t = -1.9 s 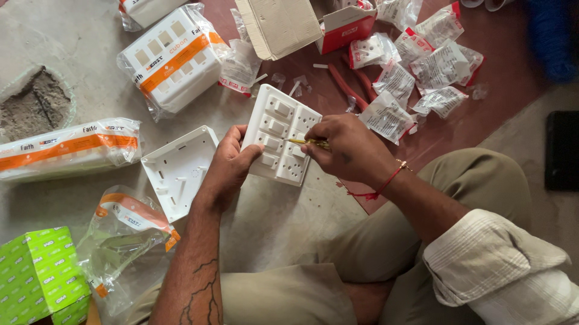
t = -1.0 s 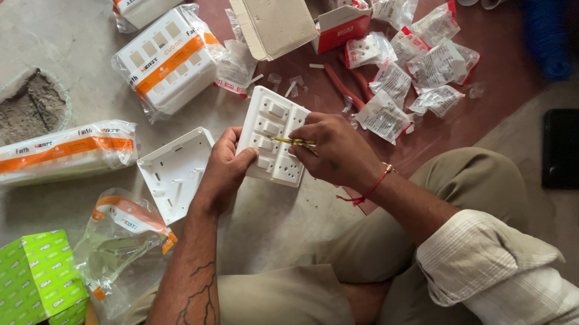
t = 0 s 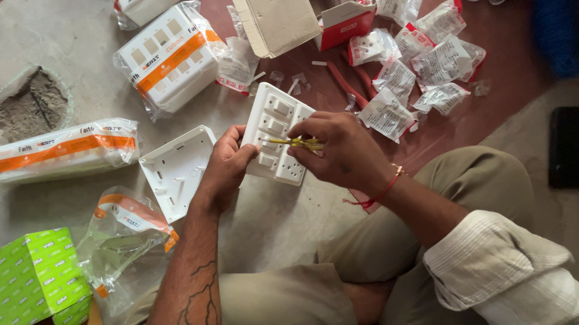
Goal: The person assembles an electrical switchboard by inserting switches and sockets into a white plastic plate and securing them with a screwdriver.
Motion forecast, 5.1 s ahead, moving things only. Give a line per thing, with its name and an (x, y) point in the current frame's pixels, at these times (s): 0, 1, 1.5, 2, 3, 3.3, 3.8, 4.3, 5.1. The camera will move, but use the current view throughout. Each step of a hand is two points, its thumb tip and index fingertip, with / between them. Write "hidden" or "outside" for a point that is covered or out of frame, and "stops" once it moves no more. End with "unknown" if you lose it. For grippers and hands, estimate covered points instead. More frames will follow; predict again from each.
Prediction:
yellow screwdriver: (295, 142) (281, 143) (279, 145) (281, 150) (278, 155) (265, 152) stops
left hand: (258, 144)/(261, 132) (260, 145)/(261, 132) (262, 148)/(257, 134) (262, 149)/(257, 135) (268, 148)/(261, 131) (274, 146)/(254, 131) (272, 146)/(256, 136) (274, 145)/(255, 135) (278, 147)/(259, 136)
right hand: (292, 154)/(292, 139) (287, 144)/(299, 149) (285, 147)/(302, 151) (286, 151)/(300, 154) (276, 165)/(285, 152) (277, 164)/(285, 151) (284, 154)/(289, 150) (271, 154)/(284, 147) (273, 157)/(298, 162)

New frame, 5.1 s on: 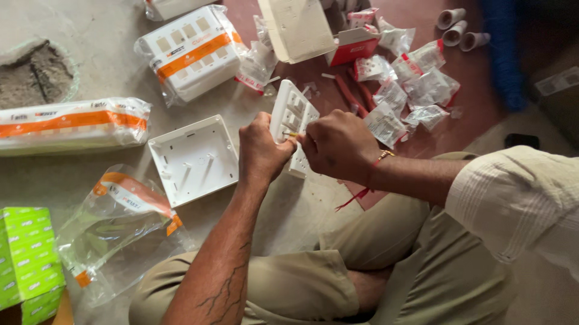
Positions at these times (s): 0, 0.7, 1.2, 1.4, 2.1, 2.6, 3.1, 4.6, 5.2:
white switchboard plate: (293, 127) (293, 129) (280, 131) (278, 133) (279, 134) (280, 135) (279, 137) (272, 135) (269, 136)
yellow screwdriver: (296, 135) (295, 135) (309, 139) (308, 139) (303, 136) (293, 133) (300, 138) (302, 136) (296, 142)
left hand: (296, 137)/(278, 127) (289, 141)/(276, 129) (263, 138)/(259, 124) (259, 141)/(256, 128) (259, 145)/(256, 127) (260, 147)/(257, 126) (259, 146)/(256, 128) (253, 143)/(254, 112) (252, 144)/(254, 113)
right hand: (301, 140)/(320, 147) (300, 135)/(306, 142) (305, 144)/(306, 138) (301, 145)/(302, 138) (299, 140)/(298, 136) (297, 142)/(298, 137) (303, 144)/(303, 140) (297, 144)/(298, 136) (290, 148)/(290, 143)

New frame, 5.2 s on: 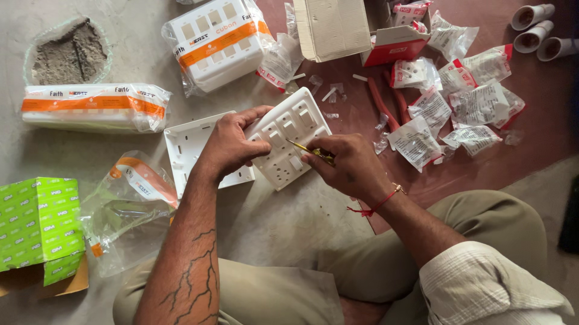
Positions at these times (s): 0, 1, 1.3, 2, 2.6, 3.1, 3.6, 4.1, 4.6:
white switchboard plate: (288, 139) (289, 138) (289, 144) (286, 128) stops
yellow screwdriver: (313, 152) (309, 144) (301, 148) (315, 146) (313, 146) (311, 148) (315, 150) (311, 144) (314, 150)
left hand: (266, 147)/(276, 113) (273, 148)/(274, 128) (277, 162)/(271, 140) (274, 144)/(272, 129) (273, 141)/(271, 123) (276, 147)/(271, 114) (278, 147)/(271, 105) (278, 147)/(273, 108) (282, 149)/(271, 112)
right hand: (304, 158)/(306, 151) (303, 150)/(302, 132) (306, 160)/(302, 147) (311, 156)/(312, 140) (310, 157)/(311, 143) (305, 158)/(313, 149) (306, 159)/(320, 145) (307, 152)/(325, 150) (306, 159)/(316, 143)

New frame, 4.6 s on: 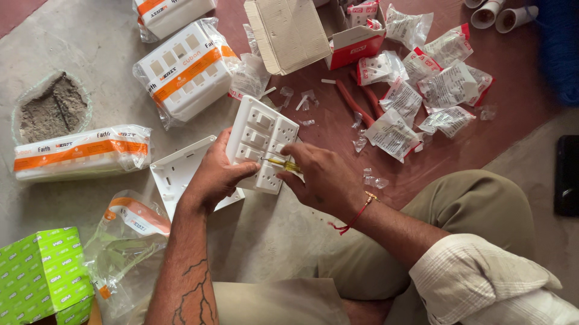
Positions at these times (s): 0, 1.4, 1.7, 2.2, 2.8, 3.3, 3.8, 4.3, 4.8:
yellow screwdriver: (284, 164) (289, 162) (290, 162) (281, 161) (279, 163) (278, 164) (274, 172) (279, 171) (277, 179)
left hand: (258, 166)/(245, 132) (259, 165)/(253, 131) (260, 167)/(253, 130) (262, 166)/(256, 129) (262, 164)/(259, 134) (259, 164)/(257, 130) (258, 167)/(265, 131) (256, 170)/(270, 129) (260, 170)/(272, 135)
right hand: (277, 174)/(285, 157) (285, 171)/(294, 159) (285, 169)/(296, 159) (285, 174)/(293, 163) (281, 175)/(294, 170) (282, 177)/(292, 173) (283, 188)/(282, 171) (287, 168)/(292, 181) (281, 194)/(294, 183)

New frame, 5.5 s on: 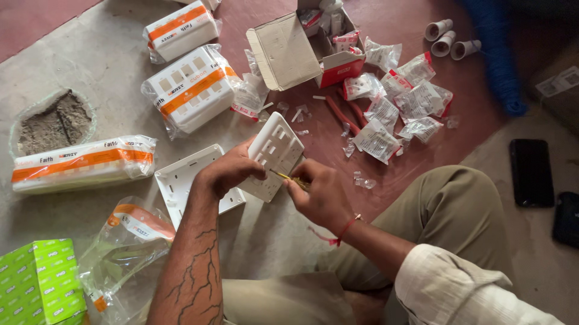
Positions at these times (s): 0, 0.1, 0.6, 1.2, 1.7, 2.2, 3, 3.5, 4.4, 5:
yellow screwdriver: (291, 180) (284, 176) (290, 180) (285, 175) (285, 172) (282, 170) (285, 173) (279, 167) (275, 169) (284, 168)
left hand: (264, 174)/(277, 143) (265, 174)/(277, 144) (266, 174)/(278, 146) (269, 175)/(281, 146) (267, 171)/(277, 147) (265, 169)/(275, 149) (265, 171)/(275, 151) (263, 166)/(272, 146) (261, 171)/(268, 153) (260, 166)/(267, 152)
right hand: (286, 180)/(294, 178) (286, 185)/(297, 184) (293, 175)/(294, 187) (295, 174)/(297, 191) (287, 182)/(303, 181) (285, 182)/(296, 177) (288, 174)/(292, 180) (282, 181)/(288, 167) (282, 183)/(290, 176) (289, 167)/(293, 176)

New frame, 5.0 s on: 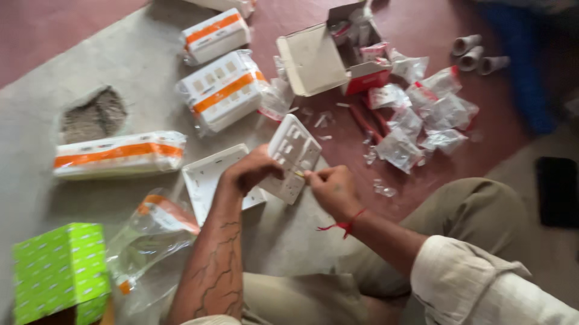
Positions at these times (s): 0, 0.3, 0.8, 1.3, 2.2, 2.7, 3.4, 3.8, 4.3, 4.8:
white switchboard plate: (290, 159) (287, 158) (288, 158) (287, 157) (287, 160) (294, 143) (299, 136) stops
yellow screwdriver: (300, 174) (301, 174) (298, 171) (296, 171) (297, 171) (315, 160) (317, 157) stops
left hand: (278, 170)/(285, 158) (277, 173)/(287, 157) (280, 174)/(289, 157) (278, 171)/(287, 156) (279, 167)/(280, 153) (284, 176)/(282, 154) (287, 156)/(280, 143) (293, 156)/(289, 141) (286, 154)/(291, 145) (285, 151)/(290, 143)
right hand: (306, 173)/(309, 182) (302, 181)/(309, 178) (304, 174)/(310, 180) (305, 185)/(309, 175) (300, 173)/(304, 170) (313, 168)/(315, 156) (315, 164)/(320, 151) (319, 160)/(320, 147) (321, 163)/(320, 153) (320, 164)/(319, 153)

